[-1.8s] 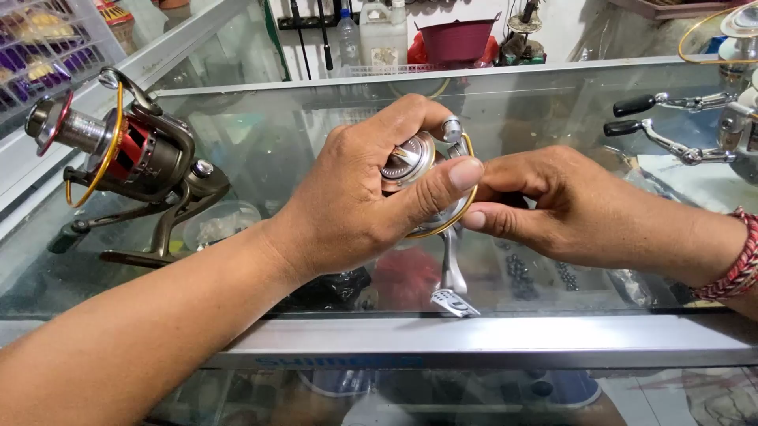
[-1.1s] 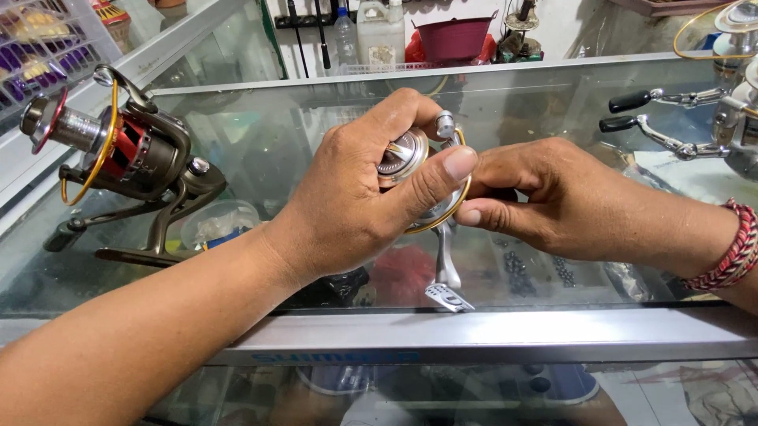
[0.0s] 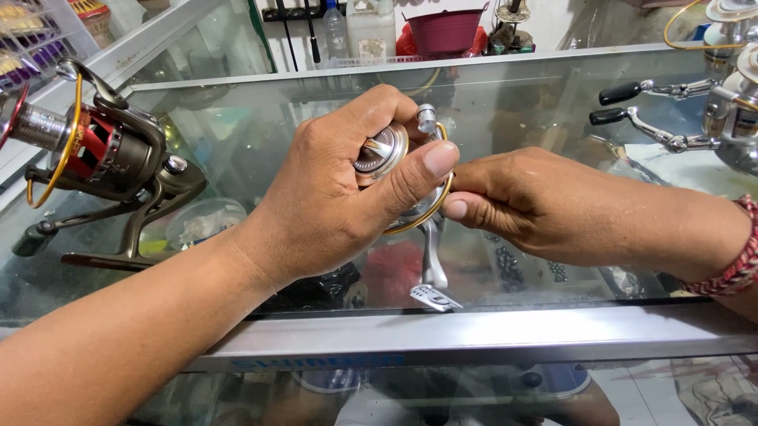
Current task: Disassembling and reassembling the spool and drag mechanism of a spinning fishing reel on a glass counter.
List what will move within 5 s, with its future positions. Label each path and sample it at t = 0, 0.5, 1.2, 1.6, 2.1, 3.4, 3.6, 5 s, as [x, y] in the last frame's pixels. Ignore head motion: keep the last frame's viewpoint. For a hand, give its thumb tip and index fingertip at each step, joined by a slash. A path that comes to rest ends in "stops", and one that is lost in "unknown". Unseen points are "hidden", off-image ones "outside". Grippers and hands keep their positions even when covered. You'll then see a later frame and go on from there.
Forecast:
left hand: [444, 157]/[415, 156] [440, 147]/[413, 161] [429, 141]/[404, 151] [431, 151]/[410, 149] stops
right hand: [445, 210]/[484, 223] [441, 217]/[429, 223] [434, 198]/[444, 202] [440, 209]/[449, 210] [440, 210]/[451, 209] [456, 194]/[432, 133] [483, 151]/[445, 94] [494, 120]/[441, 120]

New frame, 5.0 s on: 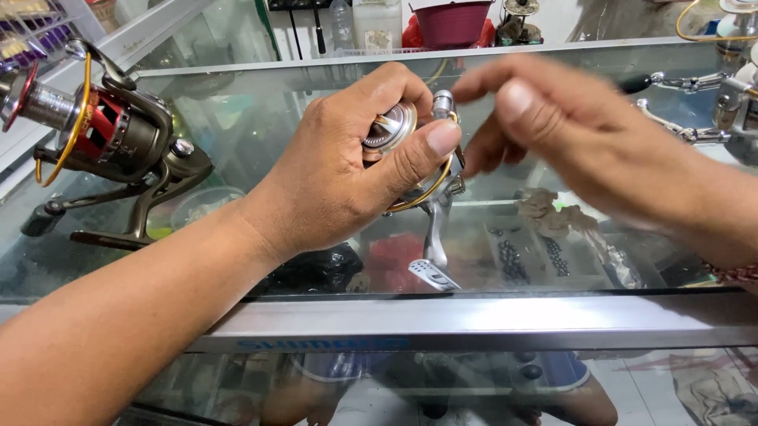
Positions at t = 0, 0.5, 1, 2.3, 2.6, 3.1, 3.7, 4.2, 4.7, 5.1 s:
right hand: [507, 100]/[451, 103] [532, 61]/[462, 90] [509, 101]/[455, 91] [460, 193]/[461, 180] [459, 188]/[465, 184] [456, 187]/[467, 180] [464, 176]/[460, 146] [485, 164]/[458, 118] [459, 192]/[475, 172] [457, 189]/[465, 167]

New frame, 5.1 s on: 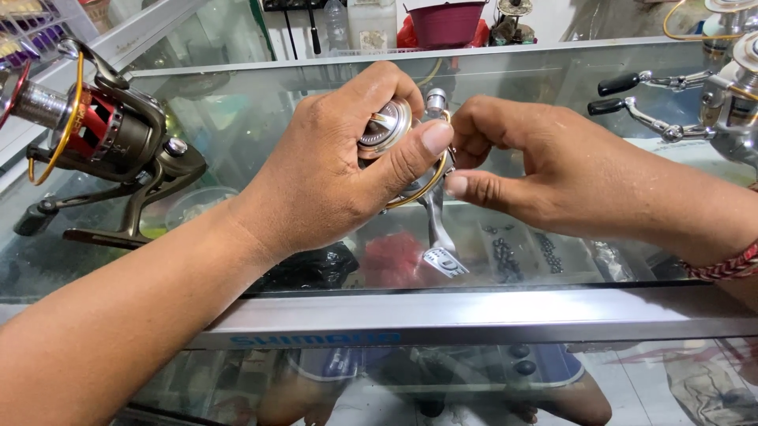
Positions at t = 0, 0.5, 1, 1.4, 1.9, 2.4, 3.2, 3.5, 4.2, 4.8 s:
right hand: [449, 187]/[457, 166] [451, 191]/[463, 170] [454, 186]/[461, 164] [452, 190]/[467, 178] [451, 185]/[462, 177] [457, 189]/[461, 164] [499, 168]/[449, 111] [449, 183]/[460, 175] [460, 191]/[459, 161] [451, 185]/[450, 143]

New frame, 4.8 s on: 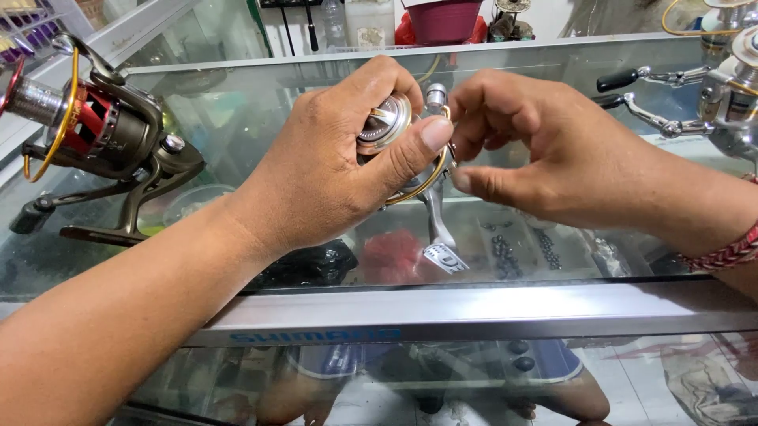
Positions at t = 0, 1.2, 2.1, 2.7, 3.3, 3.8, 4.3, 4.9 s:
right hand: [451, 180]/[450, 138] [446, 176]/[451, 139] [454, 184]/[449, 138] [451, 172]/[449, 129] [446, 177]/[449, 145] [479, 136]/[447, 147] [462, 171]/[444, 135] [457, 182]/[447, 137]

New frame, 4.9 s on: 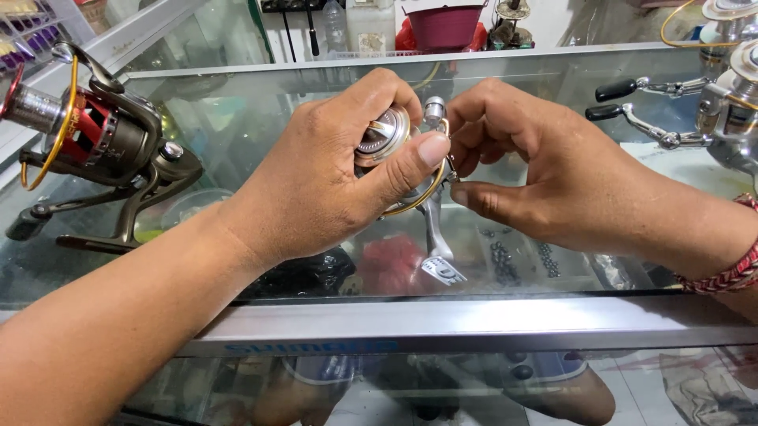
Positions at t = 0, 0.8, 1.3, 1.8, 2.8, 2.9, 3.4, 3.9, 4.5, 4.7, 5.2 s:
right hand: [455, 193]/[445, 148] [444, 186]/[447, 151] [449, 190]/[443, 140] [444, 190]/[448, 158] [445, 187]/[445, 154] [444, 185]/[445, 153] [448, 184]/[447, 146] [452, 190]/[443, 140] [451, 186]/[446, 132] [452, 191]/[445, 137] [451, 193]/[458, 175]

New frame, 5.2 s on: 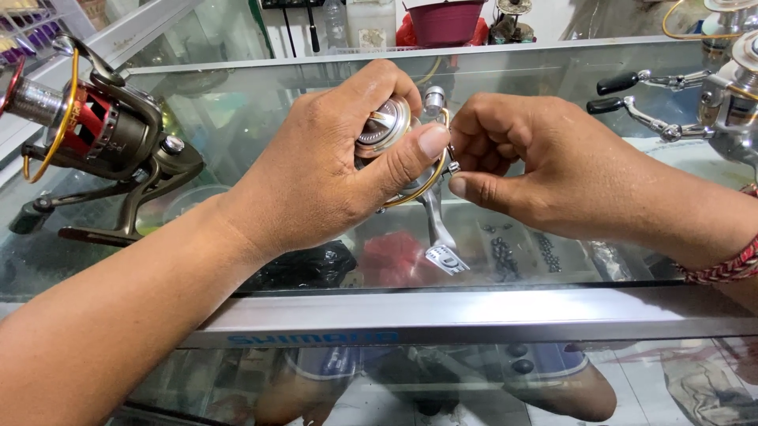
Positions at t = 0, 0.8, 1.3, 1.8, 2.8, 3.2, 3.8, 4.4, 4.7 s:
silver spinning reel with gold bail and white tag: [404, 147] [406, 145] [405, 145] [405, 145] [405, 145] [405, 145] [405, 144] [381, 132] [389, 137]
left hand: [436, 139]/[416, 126] [436, 137]/[414, 129] [436, 136]/[413, 126] [435, 137]/[412, 130] [435, 137]/[412, 127] [434, 137]/[413, 128] [435, 137]/[411, 127] [412, 104]/[372, 110] [427, 117]/[380, 115]
right hand: [452, 186]/[459, 167] [460, 181]/[447, 136] [448, 175]/[452, 132] [445, 174]/[455, 165] [448, 173]/[453, 136] [448, 178]/[449, 136] [456, 178]/[453, 134] [455, 179]/[462, 164] [468, 203]/[431, 213]

